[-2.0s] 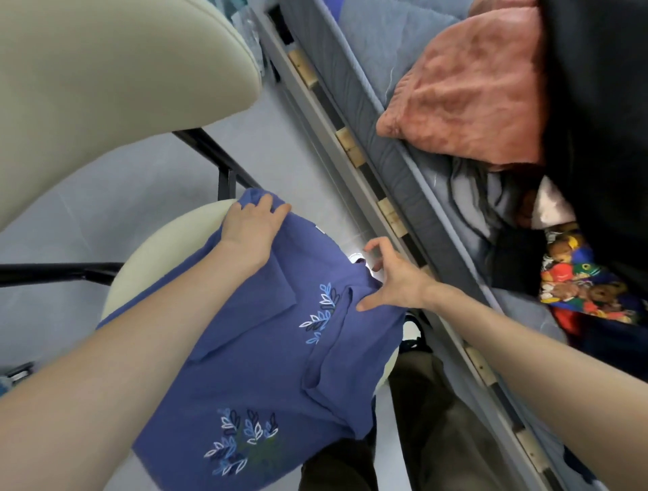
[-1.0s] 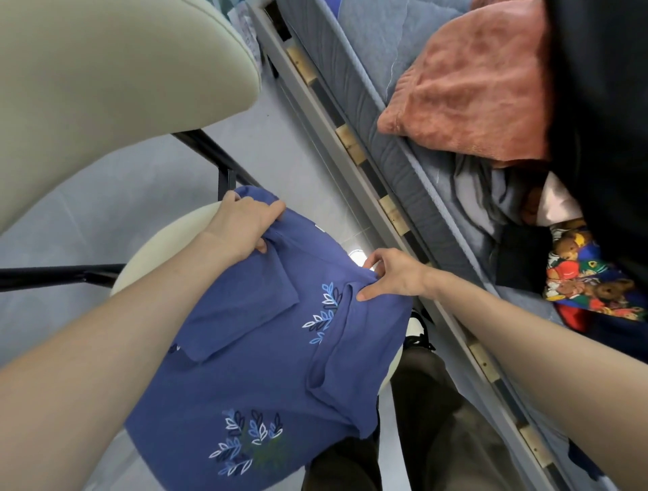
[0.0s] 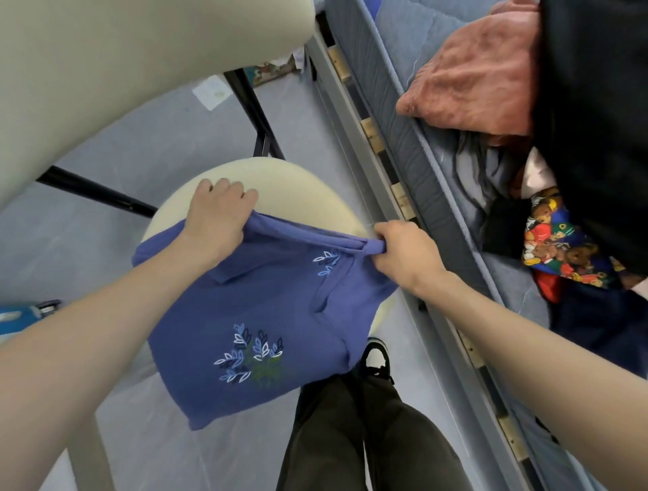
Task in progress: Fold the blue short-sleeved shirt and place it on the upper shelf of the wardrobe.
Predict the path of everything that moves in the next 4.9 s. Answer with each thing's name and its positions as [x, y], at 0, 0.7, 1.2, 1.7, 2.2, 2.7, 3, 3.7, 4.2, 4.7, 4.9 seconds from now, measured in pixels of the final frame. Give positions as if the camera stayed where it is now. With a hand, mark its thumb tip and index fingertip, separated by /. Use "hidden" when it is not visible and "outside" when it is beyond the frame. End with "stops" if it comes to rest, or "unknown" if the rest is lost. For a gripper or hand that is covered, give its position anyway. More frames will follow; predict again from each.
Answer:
blue embroidered short-sleeved shirt: [268, 309] [254, 294] [262, 299] [261, 295] [267, 295] [270, 292] [264, 291] [259, 285] [250, 278] [235, 295] [232, 301]
left hand: [227, 217]/[239, 204] [245, 183]/[248, 194] [187, 271]/[194, 259] [246, 226]/[231, 221] [248, 198]/[249, 167] [242, 200]/[238, 181] [248, 211]/[250, 176] [238, 173]/[253, 161] [179, 199]/[198, 180] [126, 289]/[146, 271] [125, 297]/[136, 289]
right hand: [383, 251]/[386, 251] [380, 278]/[384, 266] [301, 368]/[305, 356] [363, 306]/[394, 319] [366, 314]/[370, 319] [373, 307]/[373, 308] [366, 302]/[396, 292] [380, 260]/[384, 256] [346, 287]/[351, 284] [259, 379]/[268, 371] [244, 377]/[266, 385]

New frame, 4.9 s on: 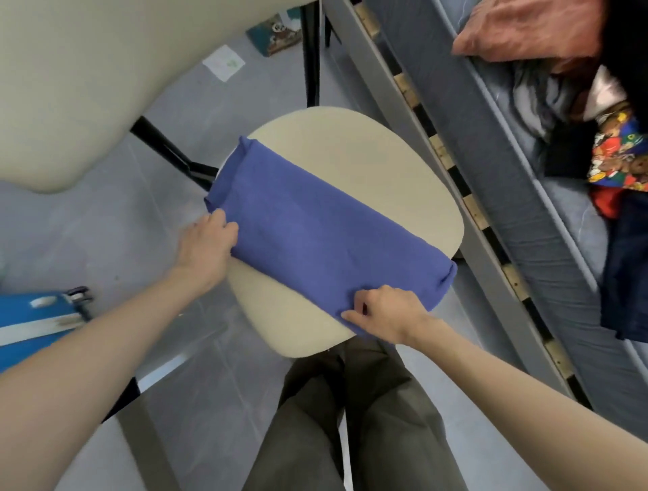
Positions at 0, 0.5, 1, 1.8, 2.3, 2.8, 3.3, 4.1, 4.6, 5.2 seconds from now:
blue embroidered short-sleeved shirt: [324, 238] [313, 239] [315, 243] [327, 245] [328, 246] [335, 259] [228, 131] [330, 237] [305, 211] [300, 203]
left hand: [217, 244]/[225, 237] [278, 253]/[262, 219] [295, 270]/[273, 277] [307, 272]/[307, 272] [285, 255]/[282, 257] [245, 247]/[245, 246] [193, 196]/[183, 186] [312, 277]/[307, 270] [274, 228]/[239, 242] [267, 212]/[264, 226]
right hand: [346, 307]/[366, 313] [361, 245]/[356, 229] [331, 212]/[339, 185] [344, 218]/[345, 219] [318, 206]/[323, 205] [296, 165]/[295, 172] [287, 49]/[296, 70] [379, 204]/[389, 212] [327, 184]/[341, 167] [302, 167]/[307, 138]

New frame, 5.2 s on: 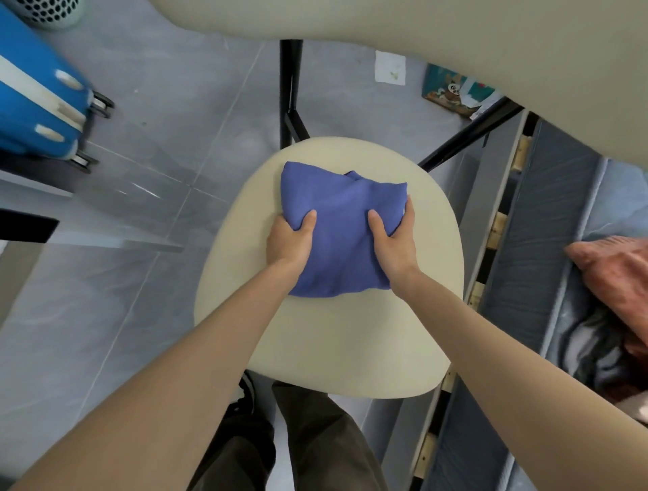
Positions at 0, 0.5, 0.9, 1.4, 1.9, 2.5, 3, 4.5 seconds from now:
blue embroidered short-sleeved shirt: [341, 231] [300, 264] [96, 490] hidden hidden hidden hidden hidden
left hand: [310, 210]/[295, 216] [217, 252]/[223, 255] outside unknown
right hand: [374, 209]/[399, 191] [343, 231]/[357, 216] outside/[124, 429] unknown

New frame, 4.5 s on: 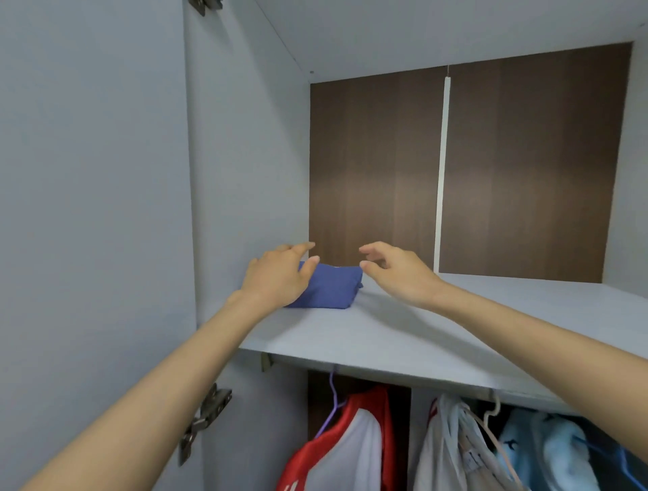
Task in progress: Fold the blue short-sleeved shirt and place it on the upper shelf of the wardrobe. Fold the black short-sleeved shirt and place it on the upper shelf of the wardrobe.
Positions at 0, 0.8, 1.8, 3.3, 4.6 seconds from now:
left hand: [313, 255]/[310, 239] [384, 437]/[376, 317] unknown
right hand: [363, 262]/[359, 247] [601, 443]/[539, 363] unknown

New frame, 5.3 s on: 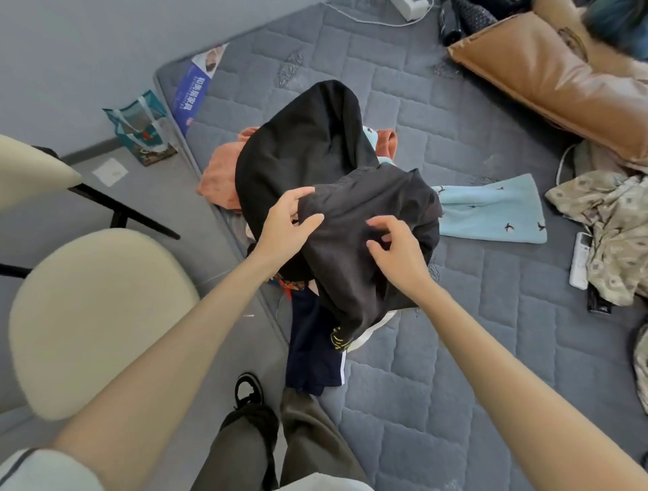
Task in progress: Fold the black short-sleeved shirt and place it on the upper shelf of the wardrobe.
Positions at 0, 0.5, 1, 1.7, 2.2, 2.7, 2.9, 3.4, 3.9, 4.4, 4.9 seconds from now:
black shorts with yellow print: [359, 243] [151, 381] hidden hidden hidden hidden hidden hidden hidden hidden hidden
left hand: [320, 215]/[312, 188] [54, 370]/[42, 303] unknown
right hand: [369, 243]/[367, 224] [163, 316]/[171, 291] outside unknown

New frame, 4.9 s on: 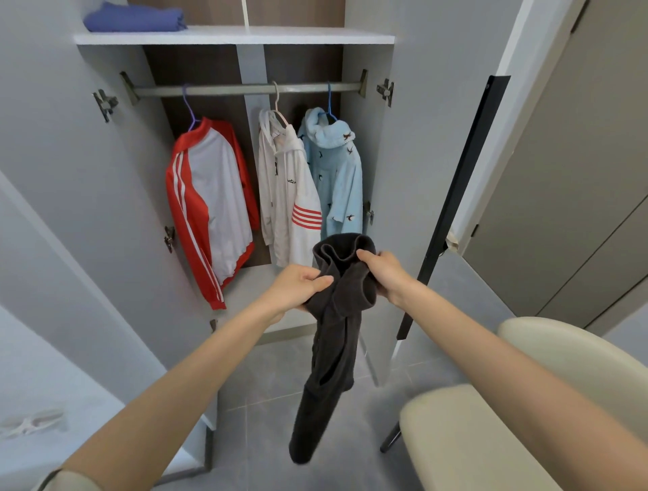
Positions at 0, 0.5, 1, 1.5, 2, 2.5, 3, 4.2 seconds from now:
black shorts with yellow print: [336, 329] [339, 317] [331, 315] [305, 365] [349, 330] [462, 346] [531, 331] outside
left hand: [331, 277]/[330, 295] [333, 265]/[337, 275] [323, 272]/[323, 250] [301, 288]/[312, 274] [335, 290]/[347, 275] [449, 280]/[461, 271] [521, 304]/[528, 294] outside
right hand: [357, 253]/[358, 260] [360, 249]/[369, 246] [351, 253]/[368, 242] [380, 286]/[370, 288] [444, 294]/[415, 295] [561, 307]/[525, 288] [616, 327]/[589, 304] outside

